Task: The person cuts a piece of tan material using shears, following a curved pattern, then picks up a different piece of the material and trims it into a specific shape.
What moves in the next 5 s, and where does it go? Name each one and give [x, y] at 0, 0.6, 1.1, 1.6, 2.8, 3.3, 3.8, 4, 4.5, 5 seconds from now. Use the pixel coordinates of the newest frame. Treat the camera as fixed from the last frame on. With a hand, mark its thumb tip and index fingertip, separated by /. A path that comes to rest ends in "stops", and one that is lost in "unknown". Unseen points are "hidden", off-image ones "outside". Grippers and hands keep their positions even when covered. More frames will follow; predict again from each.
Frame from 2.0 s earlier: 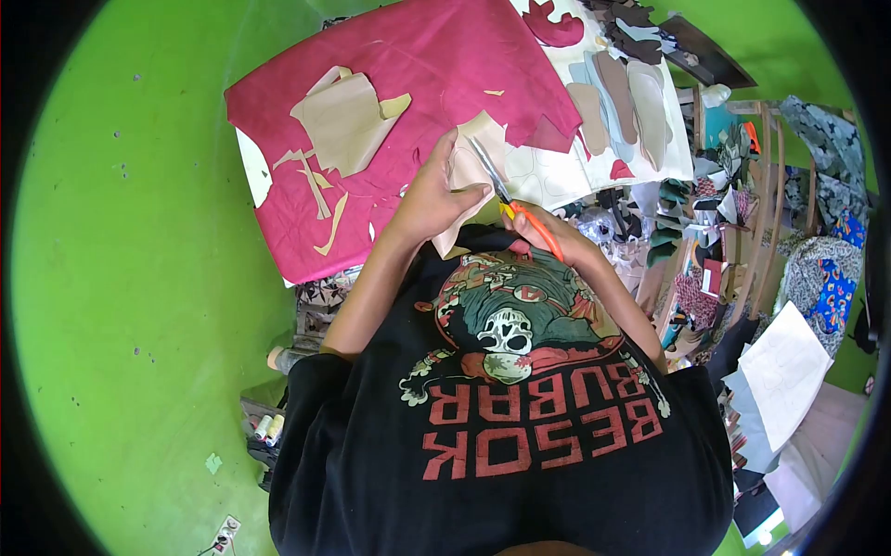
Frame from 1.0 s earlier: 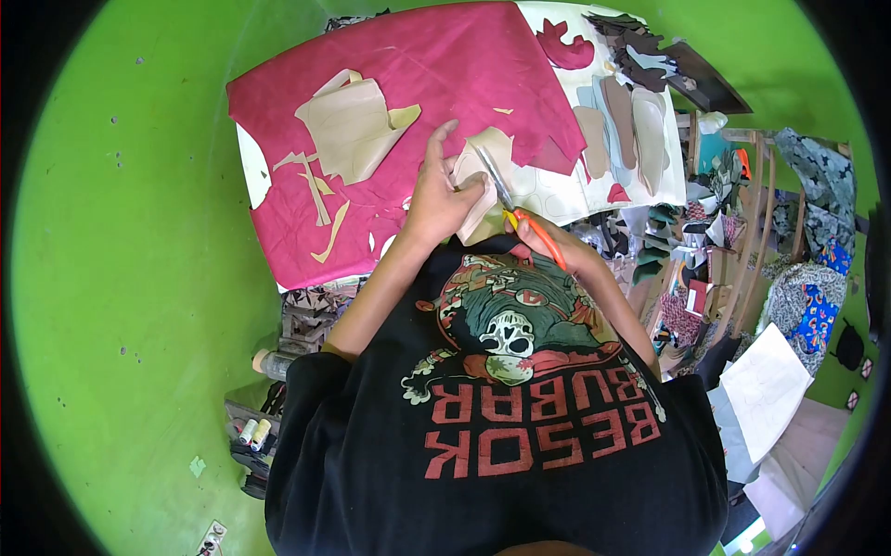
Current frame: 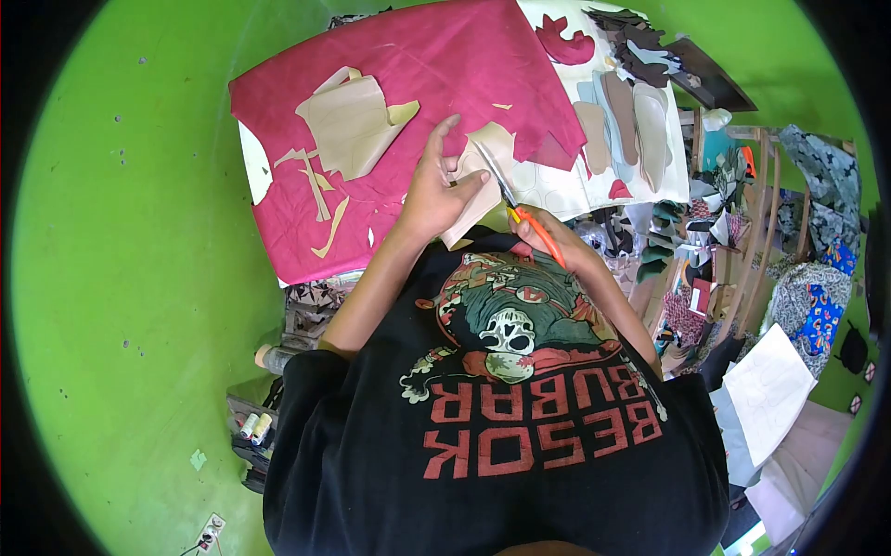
shears with orange and yellow handles: [512, 204] [520, 208] [524, 208] [515, 210] [543, 157] [555, 148] [563, 145] [559, 141] [546, 137] [546, 130]
long tan leather piece: [479, 178] [488, 181] [495, 180] [488, 183] [520, 124] [530, 111] [536, 112] [528, 112] [520, 106] [520, 103]
left hand: [487, 176]/[459, 120] [497, 179]/[469, 122] [497, 172]/[500, 173] [491, 174]/[494, 176] [506, 118]/[502, 129] [521, 108]/[514, 120] [527, 110]/[525, 113] [527, 108]/[523, 109] [519, 102]/[519, 102] [521, 101]/[520, 101]
right hand: [515, 227]/[518, 234] [528, 221]/[528, 240] [534, 223]/[528, 238] [531, 227]/[517, 243] [547, 176]/[541, 184] [564, 165]/[562, 177] [599, 151]/[561, 181] [594, 149]/[560, 181] [548, 154]/[540, 168] [554, 143]/[549, 164]

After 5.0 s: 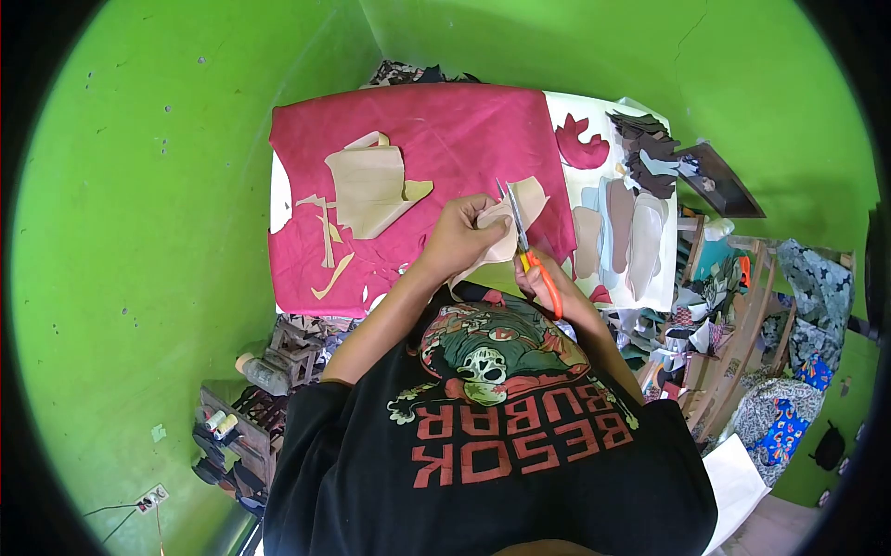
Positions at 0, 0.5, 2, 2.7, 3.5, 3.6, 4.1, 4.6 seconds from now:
shears with orange and yellow handles: [525, 249] [525, 251] [523, 260] [525, 259] [522, 279] [523, 280] [523, 281] [522, 270]
long tan leather piece: [507, 222] [507, 225] [496, 238] [501, 239] [500, 264] [501, 265] [498, 265] [498, 248]
left hand: [508, 222]/[508, 220] [509, 225]/[510, 223] [501, 243]/[503, 242] [499, 232]/[495, 243] [498, 257]/[495, 265] [499, 258]/[497, 267] [495, 259]/[495, 264] [497, 238]/[496, 244]
right hand: [525, 265]/[523, 277] [524, 270]/[524, 278] [520, 284]/[525, 284] [523, 285]/[527, 283] [525, 303]/[526, 307] [528, 308]/[523, 302] [527, 305]/[519, 301] [536, 289]/[524, 297]

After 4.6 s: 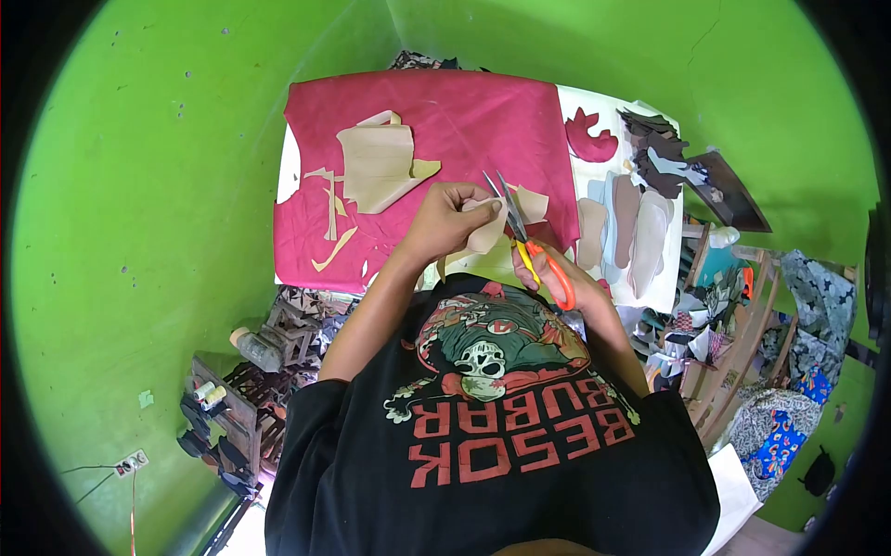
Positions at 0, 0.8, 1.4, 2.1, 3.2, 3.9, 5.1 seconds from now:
shears with orange and yellow handles: [522, 239] [524, 222] [517, 231] [512, 240] [539, 209] [586, 203] [522, 256]
long tan leather piece: [500, 215] [503, 198] [498, 206] [493, 217] [498, 231] [540, 212] [456, 180]
left hand: [499, 205]/[498, 212] [504, 203]/[503, 202] [497, 208]/[496, 211] [497, 218]/[495, 221] [508, 247]/[508, 226] [504, 234]/[512, 256] [490, 214]/[476, 189]
right hand: [535, 256]/[523, 270] [542, 238]/[520, 255] [521, 247]/[521, 260] [522, 255]/[520, 267] [509, 241]/[519, 230] [547, 216]/[560, 208] [516, 276]/[516, 277]

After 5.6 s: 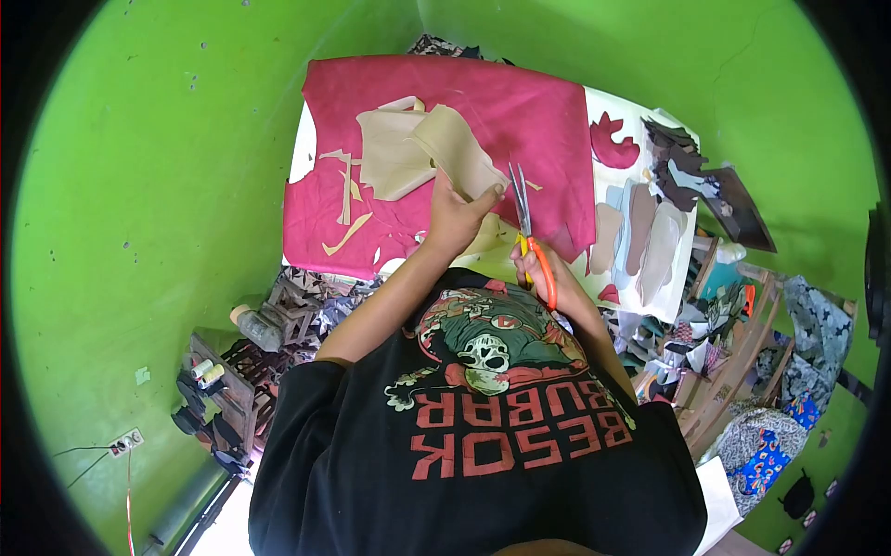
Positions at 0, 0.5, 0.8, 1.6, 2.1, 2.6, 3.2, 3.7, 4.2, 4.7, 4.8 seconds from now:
shears with orange and yellow handles: [526, 236] [509, 230] [508, 233] [514, 224] [509, 219] [509, 222] [509, 222] [517, 221] stops
long tan leather piece: [458, 153] [455, 153] [452, 151] [469, 152] [475, 150] [476, 152] [478, 153] [489, 160] [492, 159] stops
left hand: [501, 188]/[476, 157] [493, 190]/[467, 153] [489, 194]/[464, 152] [489, 178]/[468, 137] [490, 178]/[457, 125] [493, 180]/[456, 126] [495, 187]/[458, 127] [506, 193]/[468, 133] [510, 196]/[474, 133] [512, 200]/[478, 134] [513, 199]/[481, 133]
right hand: [524, 252]/[517, 257] [507, 246]/[500, 259] [507, 248]/[508, 265] [513, 239]/[513, 255] [511, 234]/[503, 248] [508, 242]/[501, 250] [508, 243]/[504, 245] [520, 241]/[500, 244] [513, 239]/[506, 242] [515, 234]/[508, 234] [521, 235]/[506, 239]

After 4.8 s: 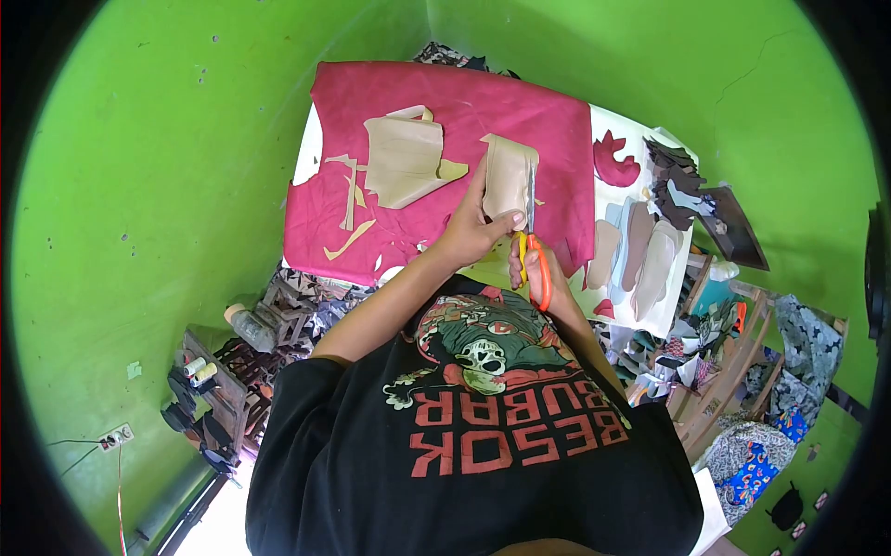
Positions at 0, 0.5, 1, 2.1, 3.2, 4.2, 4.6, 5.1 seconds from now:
shears with orange and yellow handles: [529, 234] [518, 243] [525, 238] [517, 247] [515, 255] [515, 251] stops
long tan leather piece: [508, 177] [497, 190] [500, 199] [480, 175] [487, 175] stops
left hand: [522, 216]/[494, 150] [503, 193]/[479, 144] [509, 212]/[491, 161] [489, 188]/[469, 150] [480, 178]/[479, 163] [483, 175]/[484, 159] stops
right hand: [528, 251]/[511, 253] [508, 264]/[509, 260] [524, 255]/[513, 262] [506, 269]/[511, 268] [504, 286]/[512, 271] [508, 280]/[513, 273] stops

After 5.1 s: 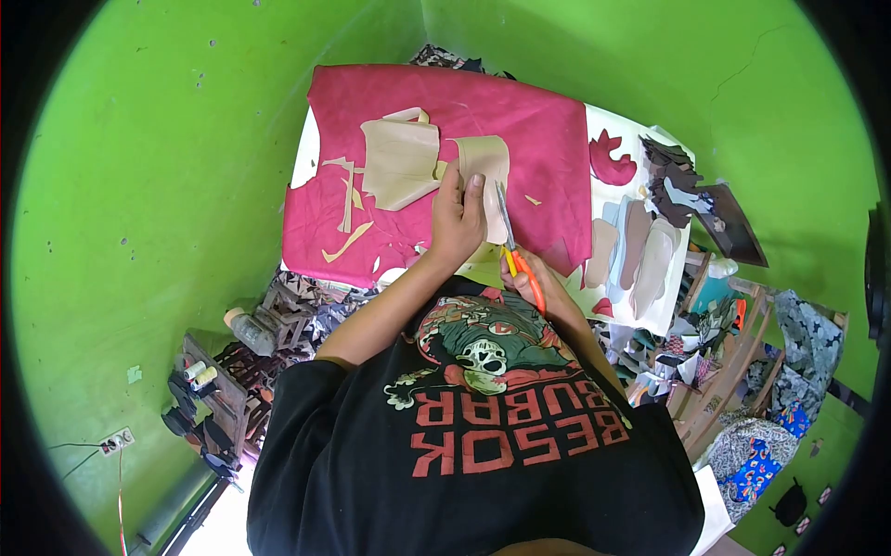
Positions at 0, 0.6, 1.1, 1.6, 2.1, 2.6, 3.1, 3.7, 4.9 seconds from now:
shears with orange and yellow handles: [511, 246] [518, 242] [522, 241] [530, 257] [539, 259] [534, 258] [504, 254] [505, 254] [495, 266]
long tan leather piece: [484, 177] [479, 177] [494, 189] [495, 193] [491, 199] [496, 198] [480, 195] [486, 199] [474, 213]
left hand: [479, 175]/[482, 161] [493, 196]/[470, 155] [508, 213]/[496, 172] [510, 213]/[498, 181] [505, 216]/[486, 182] [508, 216]/[497, 183] [488, 214]/[483, 177] [497, 222]/[494, 183] [488, 238]/[483, 195]
right hand: [504, 274]/[506, 272] [523, 264]/[508, 264] [518, 259]/[518, 262] [521, 279]/[529, 271] [526, 285]/[543, 262] [528, 277]/[533, 286] [497, 270]/[502, 281] [505, 273]/[504, 285] [487, 285]/[489, 292]

